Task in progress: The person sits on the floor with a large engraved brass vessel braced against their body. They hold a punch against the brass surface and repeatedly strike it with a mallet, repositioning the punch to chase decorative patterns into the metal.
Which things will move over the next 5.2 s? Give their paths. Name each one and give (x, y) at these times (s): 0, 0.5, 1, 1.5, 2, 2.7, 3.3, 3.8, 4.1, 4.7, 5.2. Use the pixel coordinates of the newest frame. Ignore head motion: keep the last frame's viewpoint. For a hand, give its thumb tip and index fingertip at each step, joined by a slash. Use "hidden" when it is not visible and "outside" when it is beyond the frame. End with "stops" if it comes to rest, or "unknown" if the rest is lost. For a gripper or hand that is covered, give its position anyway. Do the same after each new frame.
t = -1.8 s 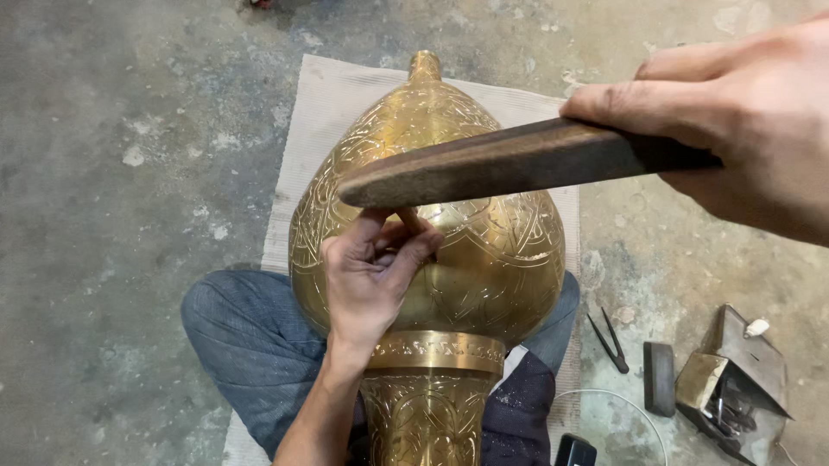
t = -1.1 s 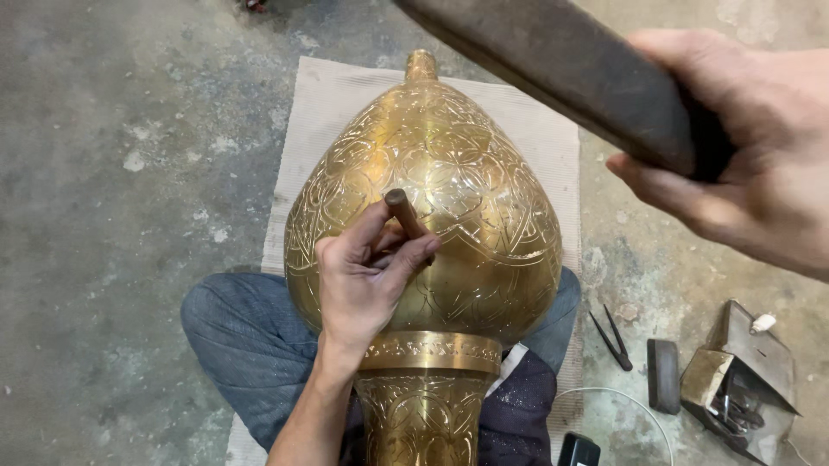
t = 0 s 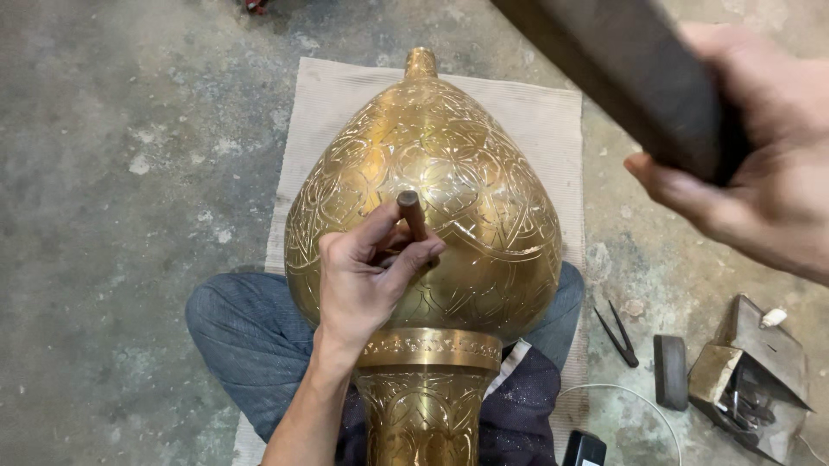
wooden bar mallet: (641, 84) (613, 110) (559, 182) (549, 191) (623, 115) (553, 198) (552, 229) (588, 201) (581, 198) (622, 160) (599, 196)
orange-handled punch: (416, 223) (421, 224) (425, 228) (436, 229) (439, 233) (445, 237) (446, 239) (446, 241) (450, 241) (451, 249) (453, 250)
left hand: (433, 239)/(428, 219) (434, 243)/(429, 219) (434, 245)/(432, 218) (444, 249)/(442, 240) (448, 250)/(445, 225) (454, 253)/(451, 243) (441, 257)/(450, 241) (451, 257)/(455, 233) (454, 259)/(456, 241) (447, 267)/(455, 232) (453, 263)/(461, 236)
right hand: (627, 145)/(637, 64) (660, 169)/(616, 123) (638, 192)/(603, 169) (631, 199)/(587, 167) (614, 187)/(577, 146) (607, 207)/(582, 167) (645, 231)/(624, 201) (658, 224)/(627, 174) (653, 227)/(619, 190) (628, 223)/(624, 185) (643, 224)/(636, 185)

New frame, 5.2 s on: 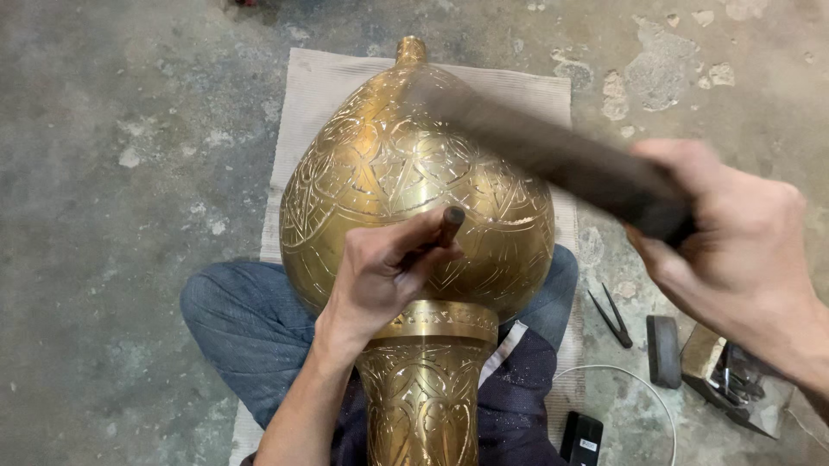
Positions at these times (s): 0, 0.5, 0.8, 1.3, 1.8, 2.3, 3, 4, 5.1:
wooden bar mallet: (589, 175) (571, 209) (582, 217) (591, 234) (583, 249) (600, 262) (569, 274) (605, 278) (629, 236)
orange-handled punch: (447, 233) (446, 235) (443, 239) (443, 248) (413, 239) (381, 229) (493, 198) (497, 228) (504, 216)
left hand: (447, 246)/(455, 219) (442, 247)/(451, 221) (446, 253)/(445, 241) (447, 248)/(456, 244) (443, 262)/(452, 253) (400, 224)/(404, 226) (483, 223)/(520, 175) (479, 250)/(523, 219) (494, 237)/(531, 201)
right hand: (632, 201)/(624, 162) (638, 214)/(622, 193) (651, 233)/(623, 177) (685, 265)/(651, 213) (671, 291)/(640, 223) (650, 279)/(641, 238) (551, 310)/(577, 268) (599, 302)/(616, 262) (637, 272)/(633, 221)

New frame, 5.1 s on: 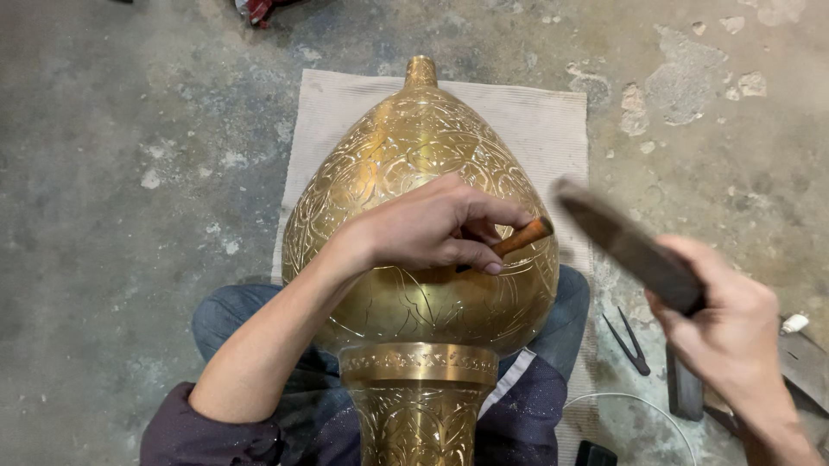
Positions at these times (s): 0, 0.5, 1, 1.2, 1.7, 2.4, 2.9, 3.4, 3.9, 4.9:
wooden bar mallet: (648, 260) (626, 254) (720, 216) (724, 222) (760, 199) (669, 243) (654, 252) (646, 247) (632, 254) (666, 270)
left hand: (502, 264)/(541, 227) (499, 266)/(530, 227) (508, 268)/(537, 228) (504, 263)/(535, 221) (506, 262)/(533, 220) (509, 266)/(535, 228) (511, 272)/(536, 238) (509, 272)/(523, 244) (511, 276)/(530, 246) (503, 287)/(526, 259)
right hand: (655, 298)/(651, 246) (646, 287)/(645, 240) (650, 279)/(678, 247) (662, 269)/(697, 227) (672, 262)/(714, 220) (667, 272)/(671, 220) (668, 278)/(668, 233) (680, 280)/(667, 237) (672, 288)/(662, 243) (668, 297)/(668, 246)

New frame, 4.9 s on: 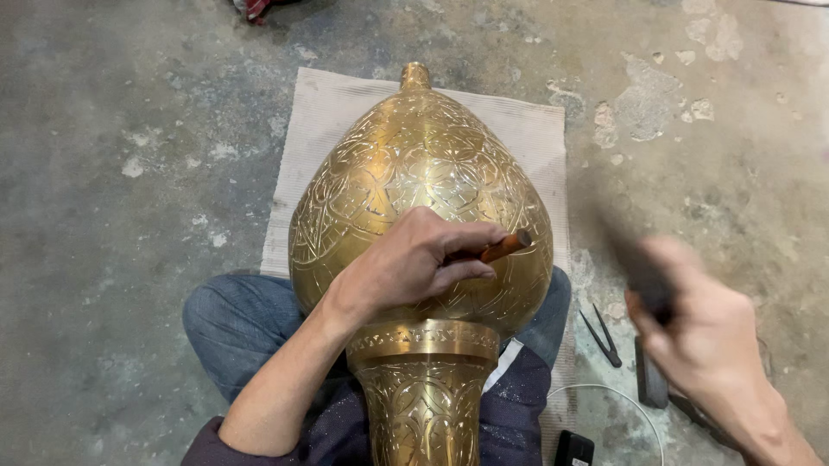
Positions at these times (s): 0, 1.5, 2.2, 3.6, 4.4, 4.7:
wooden bar mallet: (637, 265) (542, 103) (556, 104) (587, 110) (624, 99) (559, 182)
orange-handled punch: (501, 249) (409, 213) (418, 219) (423, 231) stops
left hand: (495, 278)/(516, 251) (435, 218)/(422, 223) (438, 229)/(430, 230) (442, 244)/(436, 233) (444, 251)/(438, 227) (440, 252)/(440, 242)
right hand: (639, 291)/(639, 244) (590, 121)/(526, 82) (619, 131)/(554, 97) (627, 158)/(569, 123) (627, 166)/(575, 112) (617, 180)/(570, 142)

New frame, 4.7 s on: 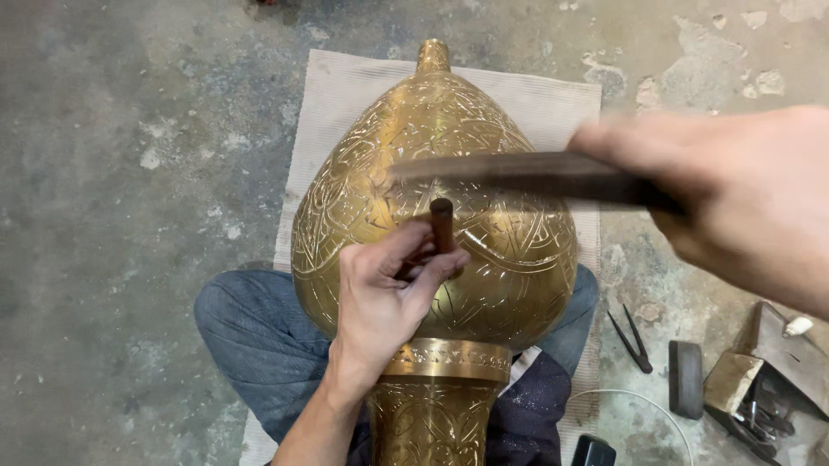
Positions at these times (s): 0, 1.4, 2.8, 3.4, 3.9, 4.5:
wooden bar mallet: (589, 179) (569, 199) (606, 232) (658, 240) (620, 272) (550, 353)
orange-handled punch: (443, 232) (447, 256) (456, 273) (468, 269) (478, 276) (263, 267)
left hand: (454, 252)/(454, 242) (460, 274)/(455, 263) (459, 291)/(456, 266) (468, 292)/(480, 250) (470, 300)/(479, 274) (279, 263)/(280, 262)
right hand: (659, 177)/(605, 134) (621, 209)/(598, 172) (668, 256)/(620, 211) (667, 279)/(682, 218) (674, 290)/(652, 244) (519, 364)/(552, 338)

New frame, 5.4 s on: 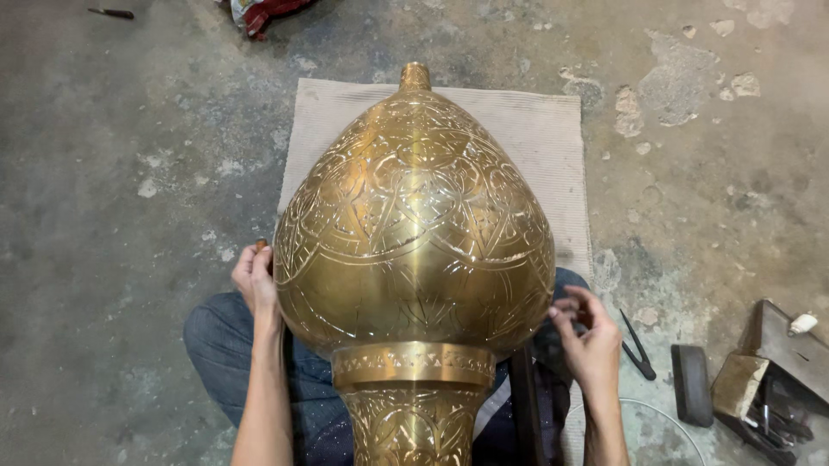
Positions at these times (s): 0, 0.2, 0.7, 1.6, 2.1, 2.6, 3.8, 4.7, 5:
wooden bar mallet: (525, 408) (525, 408) (524, 392) (567, 354) (545, 332) (633, 295) (593, 388) (627, 414) (543, 389)
orange-handled punch: (262, 247) (262, 247) (251, 222) (511, 240) (497, 240) (498, 265) (504, 313) (512, 320) (504, 314)
left hand: (262, 226)/(275, 227) (268, 234)/(277, 225) (273, 231)/(256, 207) (513, 265)/(533, 224) (495, 273)/(515, 217) (497, 288)/(515, 255) (482, 331)/(516, 311) (489, 341)/(526, 336) (500, 328)/(519, 320)
right hand: (553, 308)/(566, 285) (558, 291)/(568, 269) (509, 384)/(541, 345) (514, 388)/(525, 364) (521, 364)/(537, 346) (562, 345)/(589, 316) (522, 415)/(544, 396) (530, 414)/(555, 405) (521, 423)/(542, 401)

